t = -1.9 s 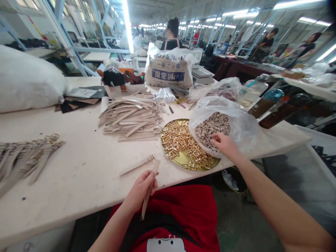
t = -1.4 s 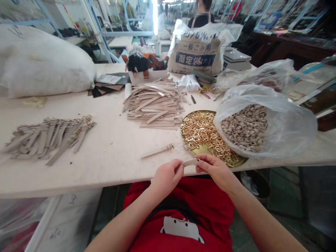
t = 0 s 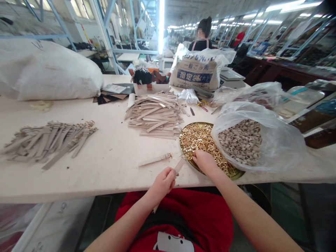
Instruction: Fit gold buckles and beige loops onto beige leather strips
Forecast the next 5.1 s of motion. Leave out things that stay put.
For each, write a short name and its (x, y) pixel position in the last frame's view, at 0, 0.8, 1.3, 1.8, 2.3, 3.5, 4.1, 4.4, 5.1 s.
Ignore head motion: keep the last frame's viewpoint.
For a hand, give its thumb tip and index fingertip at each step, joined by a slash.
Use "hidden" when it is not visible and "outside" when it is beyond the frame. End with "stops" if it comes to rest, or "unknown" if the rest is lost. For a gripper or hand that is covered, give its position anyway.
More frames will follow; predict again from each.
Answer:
beige leather strip: (169, 181) (173, 184) (178, 177) (181, 180) (183, 182) (182, 177) (184, 178) (183, 179) (179, 182)
gold buckle: hidden (185, 174) (192, 168) (182, 177) (180, 180) hidden hidden hidden (184, 183)
small beige loop: hidden hidden hidden hidden hidden (227, 150) (191, 175) (186, 179) (187, 189)
left hand: (176, 171)/(178, 177) (184, 175)/(181, 179) (180, 176)/(179, 184) (185, 181)/(183, 187) (184, 183)/(179, 188) (191, 176)/(186, 183) (186, 180)/(182, 188) (185, 182)/(184, 189) (181, 185)/(178, 182)
right hand: (194, 156)/(194, 159) (184, 177)/(185, 175) (194, 170)/(193, 165) (186, 179)/(185, 180) (185, 182)/(186, 184) (226, 151)/(225, 155) (194, 172)/(193, 174) (189, 178)/(185, 174) (187, 182)/(183, 183)

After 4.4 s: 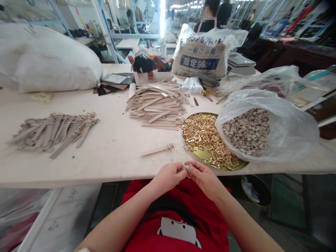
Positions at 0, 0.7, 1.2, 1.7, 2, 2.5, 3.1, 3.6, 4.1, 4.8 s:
beige leather strip: (185, 168) (180, 172) (181, 177) (179, 179) (182, 182) (183, 187) (161, 150) (159, 147) stops
beige leather strip: hidden hidden hidden hidden hidden hidden hidden (164, 131) (174, 169) (188, 181)
gold buckle: hidden (186, 172) (193, 172) (195, 176) (196, 181) (184, 164) (172, 147) stops
small beige loop: (188, 167) (189, 177) (186, 175) (183, 179) (185, 181) (187, 187) (168, 148) hidden hidden hidden
left hand: (187, 171)/(186, 177) (183, 173)/(180, 171) (185, 182)/(185, 175) (184, 183)/(184, 184) (186, 184)/(186, 185) (187, 188)/(190, 189) (165, 150)/(163, 151) (159, 131)/(160, 132) (175, 163)/(178, 164) (192, 174)/(187, 171)
right hand: (191, 167)/(187, 163) (189, 170)/(185, 171) (189, 171)/(192, 177) (188, 176)/(190, 176) (188, 181)/(188, 182) (190, 182)/(188, 184) (179, 157)/(177, 151) (182, 158)/(178, 156) (195, 155)/(192, 154) (242, 138)/(243, 136)

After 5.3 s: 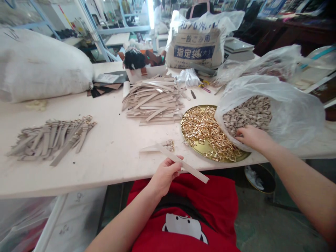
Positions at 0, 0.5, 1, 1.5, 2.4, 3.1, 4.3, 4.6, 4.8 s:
beige leather strip: (182, 164) (170, 175) (191, 175) (186, 174) (176, 192) (181, 183) (180, 178) (174, 177) (171, 176)
small beige loop: hidden hidden (212, 149) (204, 155) (194, 166) (198, 161) hidden hidden hidden
left hand: (183, 164)/(181, 159) (184, 171)/(175, 167) (189, 172)/(190, 173) (187, 179)/(189, 168) (192, 175)/(194, 183) (193, 177)/(194, 183) (189, 161)/(190, 169) (183, 161)/(184, 167) (177, 158)/(180, 164)
right hand: (236, 137)/(239, 136) (240, 132)/(239, 132) (214, 149)/(214, 148) (208, 152)/(207, 154) (194, 165)/(191, 164) (196, 161)/(196, 161) (241, 135)/(240, 135) (243, 134)/(240, 132) (237, 127)/(238, 124)

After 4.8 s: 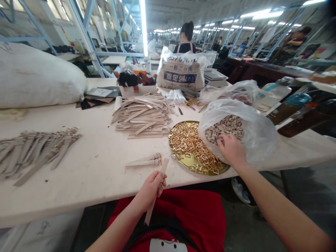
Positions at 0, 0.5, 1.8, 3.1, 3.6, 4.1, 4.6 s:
beige leather strip: (156, 191) (157, 192) (162, 185) (164, 195) (172, 191) (175, 190) (177, 184)
gold buckle: hidden (178, 155) (174, 176) (173, 185) (175, 188) (176, 189) hidden
left hand: (163, 172)/(166, 178) (163, 174)/(166, 181) (172, 178)/(168, 183) (173, 184)/(171, 191) (175, 189)/(175, 197) (177, 191)/(175, 199) (181, 186)/(174, 193)
right hand: (217, 142)/(217, 139) (179, 157)/(179, 157) (172, 181)/(173, 175) (175, 179)/(175, 185) (178, 185)/(177, 189) (179, 188)/(179, 190) (181, 186)/(185, 188)

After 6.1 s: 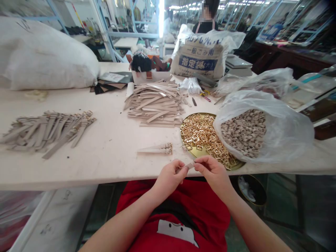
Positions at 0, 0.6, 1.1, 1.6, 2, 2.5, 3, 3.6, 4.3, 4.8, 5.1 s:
beige leather strip: (186, 167) (183, 172) (181, 176) (180, 181) (179, 183) (181, 189) (181, 192) (181, 191) (169, 177) (155, 149) (155, 148)
gold buckle: hidden (184, 171) (187, 173) (192, 174) (194, 180) (195, 188) (194, 190) (189, 184) (183, 177) (168, 147) (170, 145)
small beige loop: (193, 164) (188, 174) (185, 183) (185, 180) (183, 183) (184, 189) (184, 191) (186, 191) (177, 178) (164, 147) hidden
left hand: (188, 168)/(185, 172) (184, 174)/(185, 168) (184, 177)/(181, 178) (185, 186)/(183, 185) (185, 187)/(185, 185) (186, 193)/(187, 190) (187, 194)/(183, 201) (185, 192)/(180, 202) (169, 177)/(168, 184) (156, 148)/(151, 148) (151, 122)/(150, 120)
right hand: (195, 164)/(195, 163) (199, 170)/(191, 175) (186, 182)/(186, 179) (188, 176)/(194, 181) (185, 183)/(185, 181) (186, 189)/(186, 189) (186, 191)/(186, 192) (188, 189)/(185, 188) (189, 185)/(185, 179) (176, 165)/(173, 164) (177, 165)/(175, 165)

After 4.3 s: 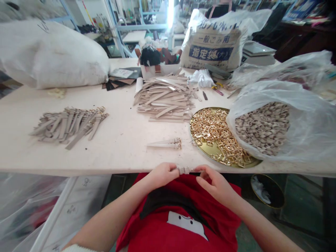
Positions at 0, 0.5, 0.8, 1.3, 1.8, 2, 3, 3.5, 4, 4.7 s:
beige leather strip: (177, 170) (164, 143) stops
beige leather strip: hidden hidden (156, 120) (187, 158) (193, 178) (198, 176) (189, 177) (194, 164) (194, 168) (195, 172)
gold buckle: (192, 171) (177, 141) stops
small beige loop: (186, 171) (172, 141) hidden hidden hidden hidden hidden hidden hidden hidden
small beige loop: hidden hidden hidden hidden hidden hidden (215, 156) (209, 154) (208, 165) (199, 171)
left hand: (178, 170)/(177, 177) (165, 142)/(160, 142) (160, 116)/(159, 114) (170, 162)/(171, 164) (208, 169)/(210, 165) (208, 169)/(212, 164) (199, 163)/(205, 170) (196, 163)/(198, 167) (193, 170)/(193, 175) (195, 173)/(192, 179)
right hand: (198, 178)/(194, 173) (185, 159)/(182, 157) (186, 159)/(184, 159) (206, 147)/(201, 149) (256, 135)/(252, 135) (253, 139)/(253, 141) (219, 151)/(211, 154) (212, 154)/(205, 154) (208, 165)/(201, 164) (199, 170)/(199, 171)

